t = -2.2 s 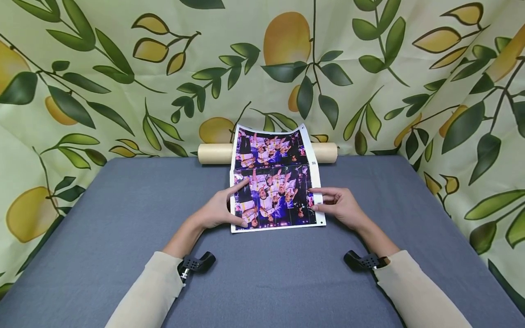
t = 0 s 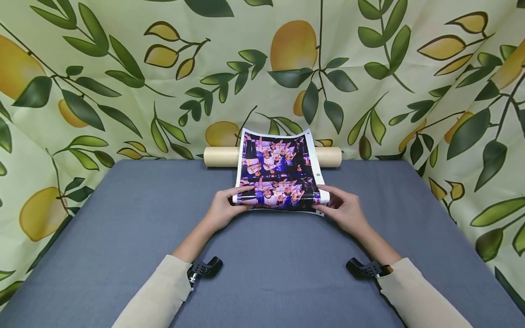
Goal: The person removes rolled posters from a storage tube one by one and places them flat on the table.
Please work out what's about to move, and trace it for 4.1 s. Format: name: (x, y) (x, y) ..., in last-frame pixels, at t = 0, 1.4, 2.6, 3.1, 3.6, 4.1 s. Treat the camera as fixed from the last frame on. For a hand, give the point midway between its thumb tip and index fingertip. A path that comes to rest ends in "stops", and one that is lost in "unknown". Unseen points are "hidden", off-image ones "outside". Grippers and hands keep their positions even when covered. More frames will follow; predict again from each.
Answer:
colorful photo poster: (279, 177) (280, 177) (281, 179) (278, 181) (281, 184) (283, 187)

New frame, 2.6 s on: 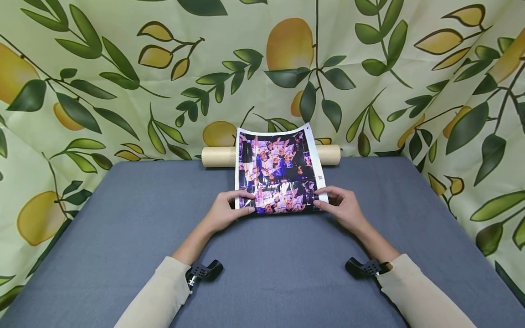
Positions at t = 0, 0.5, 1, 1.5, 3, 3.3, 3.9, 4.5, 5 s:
colorful photo poster: (279, 179) (277, 180) (279, 183) (282, 186) (283, 195) (283, 196) (283, 200) stops

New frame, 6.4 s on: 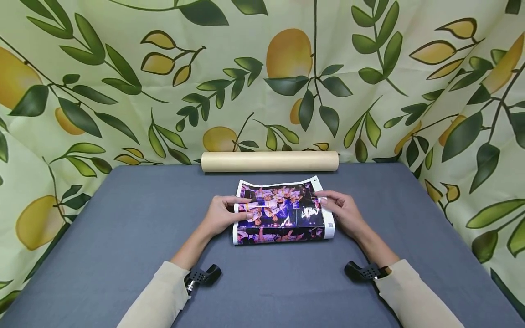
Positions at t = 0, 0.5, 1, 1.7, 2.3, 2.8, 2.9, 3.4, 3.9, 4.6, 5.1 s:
colorful photo poster: (282, 212) (283, 213) (282, 213) (283, 214) (279, 206) (280, 201) (280, 202) (280, 200) (279, 197) stops
left hand: (253, 209) (254, 204) (252, 200) (251, 200) (247, 195) (244, 191) (248, 195) (250, 196) (249, 193) stops
right hand: (319, 200) (317, 202) (317, 200) (318, 198) (319, 198) (316, 199) (316, 198) (319, 191) (319, 192) (320, 190) (323, 186)

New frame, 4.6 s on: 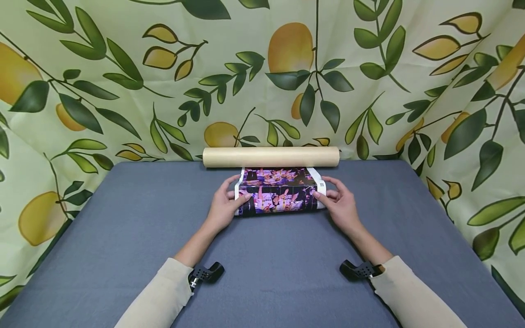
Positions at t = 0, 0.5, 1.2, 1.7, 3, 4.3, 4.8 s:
colorful photo poster: (280, 191) (281, 190) (279, 202) (277, 211) (280, 210) stops
left hand: (247, 186) (248, 186) (247, 185) (252, 194) (255, 201) (249, 194) (249, 198)
right hand: (321, 186) (324, 183) (323, 183) (318, 194) (311, 199) (329, 175) (345, 153)

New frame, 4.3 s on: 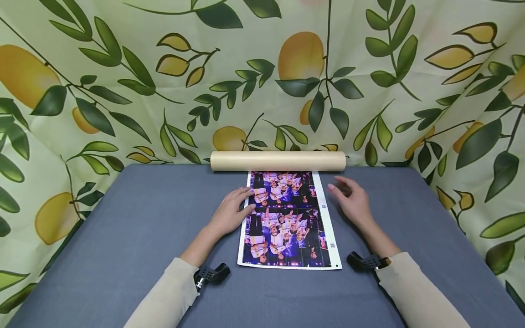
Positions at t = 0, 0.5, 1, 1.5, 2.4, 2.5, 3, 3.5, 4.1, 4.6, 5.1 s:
white rolled poster: hidden hidden hidden hidden hidden hidden hidden hidden (359, 167) (372, 170) (390, 182)
left hand: (256, 199) (257, 203) (257, 201) (259, 191) (283, 155) (284, 155) (284, 156) (284, 156) (284, 156) (283, 157) (285, 162)
right hand: (336, 182) (354, 159) (350, 162) (348, 164) (349, 165) (350, 165) (348, 166) (351, 168) (372, 167) (403, 168) (444, 185)

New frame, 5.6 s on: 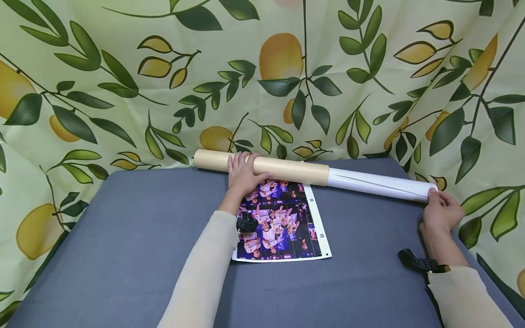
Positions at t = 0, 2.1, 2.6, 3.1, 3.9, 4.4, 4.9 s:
cardboard storage tube: (260, 168) (256, 163) (256, 161) (260, 159) (270, 158) stops
white rolled poster: (381, 185) hidden (411, 150) (374, 131) (346, 135) (342, 139) (330, 142)
left hand: (268, 163) (265, 158) (267, 155) (268, 153) (271, 156) (266, 153) (253, 145)

